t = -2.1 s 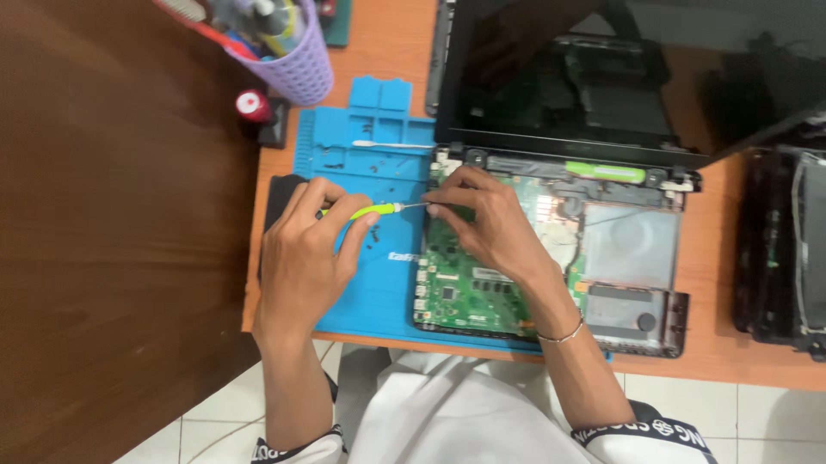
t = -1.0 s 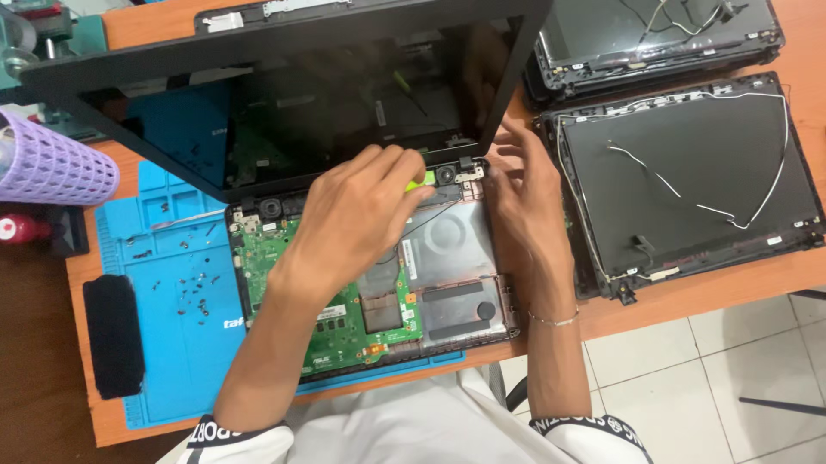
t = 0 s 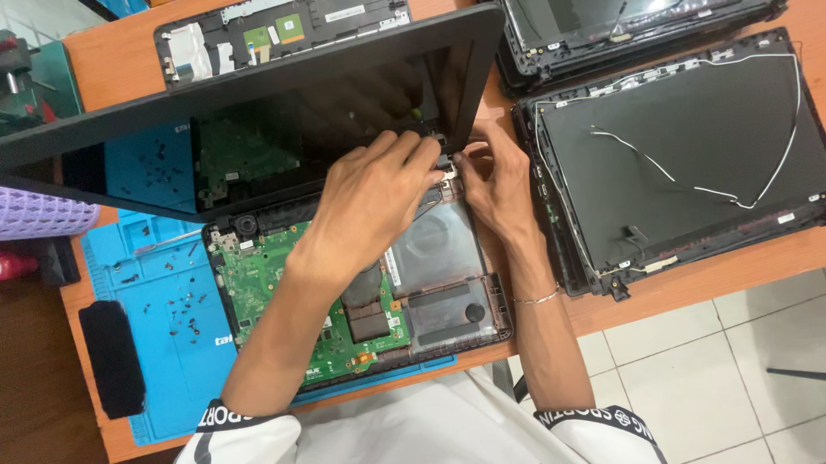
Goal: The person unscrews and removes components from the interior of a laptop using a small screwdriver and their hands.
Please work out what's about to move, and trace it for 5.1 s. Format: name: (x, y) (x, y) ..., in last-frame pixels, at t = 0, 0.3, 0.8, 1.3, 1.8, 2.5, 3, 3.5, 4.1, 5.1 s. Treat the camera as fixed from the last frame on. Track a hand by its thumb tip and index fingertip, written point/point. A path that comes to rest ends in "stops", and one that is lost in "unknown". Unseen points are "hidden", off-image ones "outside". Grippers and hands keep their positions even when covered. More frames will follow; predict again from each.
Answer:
left hand: (440, 180)/(425, 163) (439, 179)/(428, 161) (443, 180)/(430, 163) (438, 179)/(422, 168) (427, 184)/(439, 170) (411, 189)/(428, 169) stops

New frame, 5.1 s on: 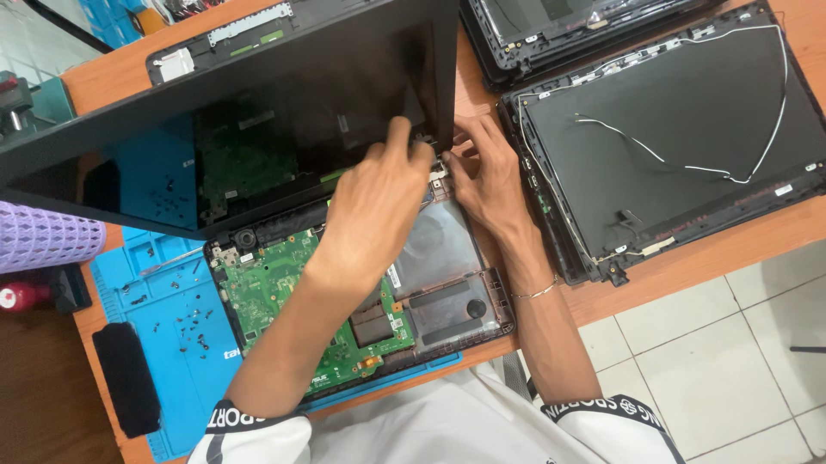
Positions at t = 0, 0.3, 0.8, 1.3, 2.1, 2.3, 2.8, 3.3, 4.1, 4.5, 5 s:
small lime-green screwdriver: hidden hidden (368, 188) (241, 271) (100, 416) (100, 420) (86, 426) (89, 417) (83, 409) (92, 409) (82, 416)
left hand: (397, 184)/(405, 167) (391, 183)/(396, 165) (383, 196)/(369, 188) (257, 268)/(238, 271) (89, 417)/(95, 416) (91, 420)/(97, 421) (76, 421)/(81, 422) (94, 406)/(78, 415) (53, 417)/(66, 403) (65, 420)/(74, 410) (51, 421)/(63, 410)
right hand: (446, 154)/(446, 114) (453, 149)/(451, 109) (444, 168)/(437, 152) (323, 248)/(323, 233) (210, 342)/(201, 337) (212, 343)/(204, 338) (207, 340)/(196, 333) (216, 317)/(186, 317) (221, 318)/(201, 318) (210, 321)/(199, 324) (222, 322)/(190, 326)

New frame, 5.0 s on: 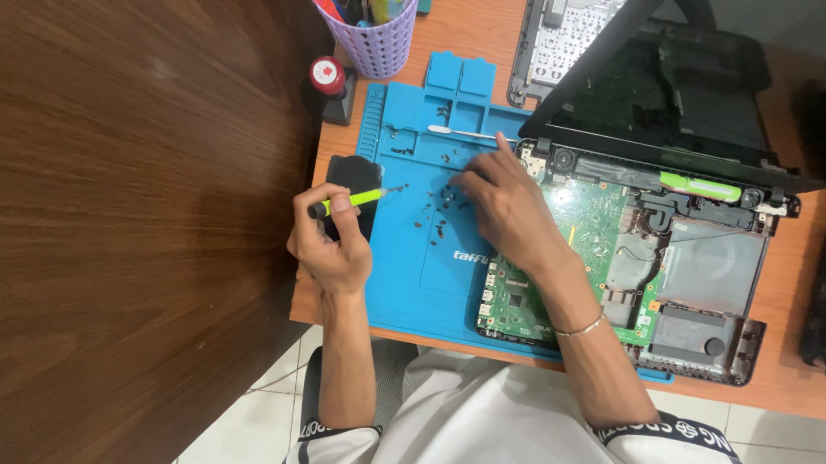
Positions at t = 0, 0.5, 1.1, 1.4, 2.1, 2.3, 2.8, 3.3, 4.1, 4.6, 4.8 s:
small lime-green screwdriver: (359, 198) (392, 213) (399, 213) (421, 221) (564, 235) (597, 241) (731, 282) (821, 298) outside outside outside
left hand: (339, 182)/(339, 176) (380, 190)/(375, 189) (385, 200)/(380, 199) (405, 207)/(399, 205) (559, 217)/(545, 214) (595, 222)/(579, 219) (736, 257)/(719, 247) outside/(819, 262) outside outside outside
right hand: (482, 202)/(455, 183) (480, 215)/(473, 205) (469, 221)/(463, 206) (476, 236)/(474, 220) (594, 253)/(590, 235) (623, 263)/(623, 240) (709, 298)/(718, 284) (754, 314)/(768, 295) outside outside outside

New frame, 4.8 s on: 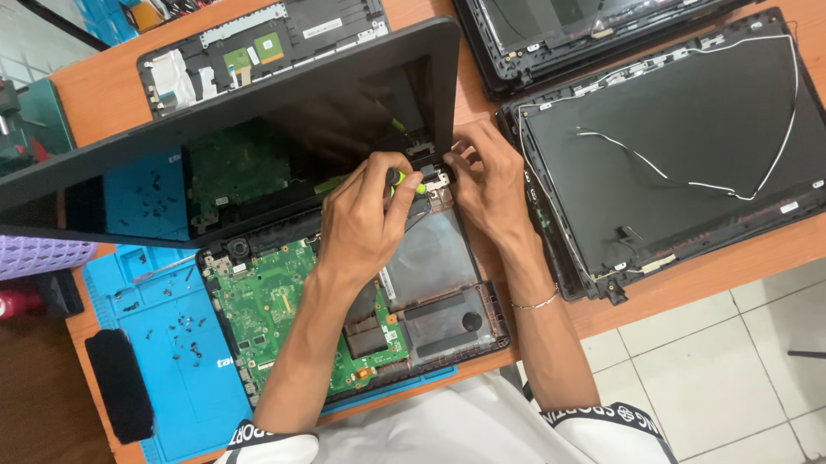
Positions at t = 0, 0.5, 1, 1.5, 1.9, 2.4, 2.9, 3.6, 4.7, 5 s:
left hand: (418, 173)/(403, 168) (422, 175)/(405, 171) (429, 182)/(413, 174) (425, 195)/(417, 181) (417, 203)/(432, 176) (430, 189)/(413, 185) (410, 200)/(416, 183) (408, 204)/(416, 190) (422, 197)/(420, 191) (427, 200)/(428, 191)

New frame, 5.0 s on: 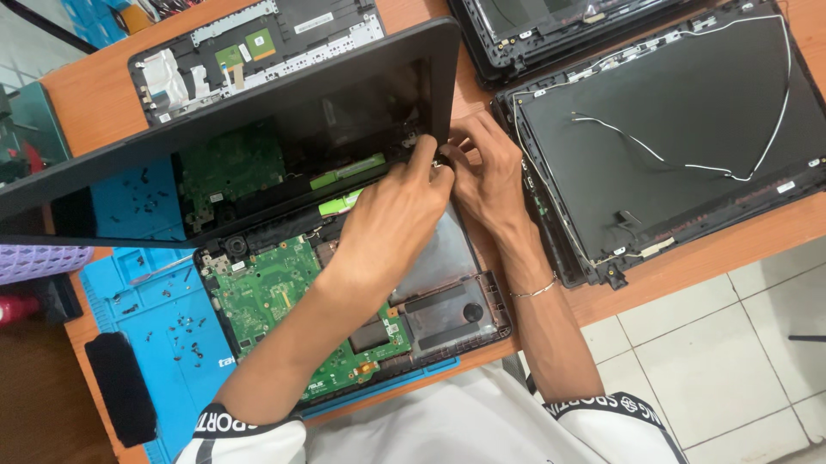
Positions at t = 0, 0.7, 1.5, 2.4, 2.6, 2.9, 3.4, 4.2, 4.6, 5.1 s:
small lime-green screwdriver: hidden (413, 181) (391, 186) (202, 313) (144, 362) (118, 408) (91, 434) (127, 406) stops
left hand: (422, 193)/(423, 184) (401, 200)/(406, 189) (387, 204)/(395, 190) (215, 315)/(199, 317) (156, 363)/(142, 360) (117, 412)/(117, 414) (96, 421)/(82, 432) (108, 416)/(122, 405) stops
right hand: (448, 149)/(447, 128) (450, 150)/(444, 126) (451, 149)/(445, 116) (293, 286)/(289, 266) (239, 313)/(237, 297) (200, 351)/(197, 340) (219, 360)/(210, 353) (218, 352)/(200, 344) (219, 351)/(207, 345) (223, 350)/(199, 347)

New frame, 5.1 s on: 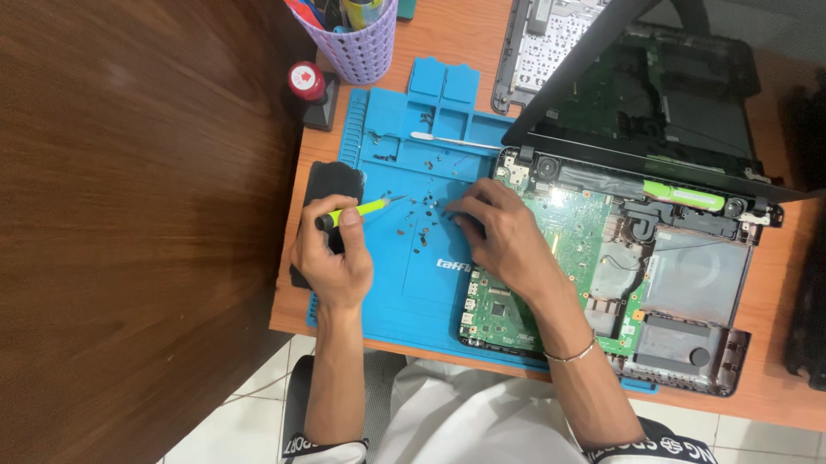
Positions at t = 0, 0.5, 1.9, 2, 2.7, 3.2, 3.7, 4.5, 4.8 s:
small lime-green screwdriver: (363, 209) (369, 218) (356, 214) (348, 215) (345, 208) (360, 216) stops
left hand: (350, 206)/(348, 202) (359, 206)/(356, 201) (339, 212)/(340, 206) (330, 212)/(332, 208) (330, 206)/(331, 202) (344, 209)/(348, 208) stops
right hand: (461, 226)/(448, 206) (459, 229)/(448, 210) (451, 221)/(450, 213) (451, 220)/(449, 210) (426, 212)/(419, 186) (451, 226)/(440, 207) (439, 248)/(431, 231) (426, 241)/(423, 229) (455, 233)/(445, 215)

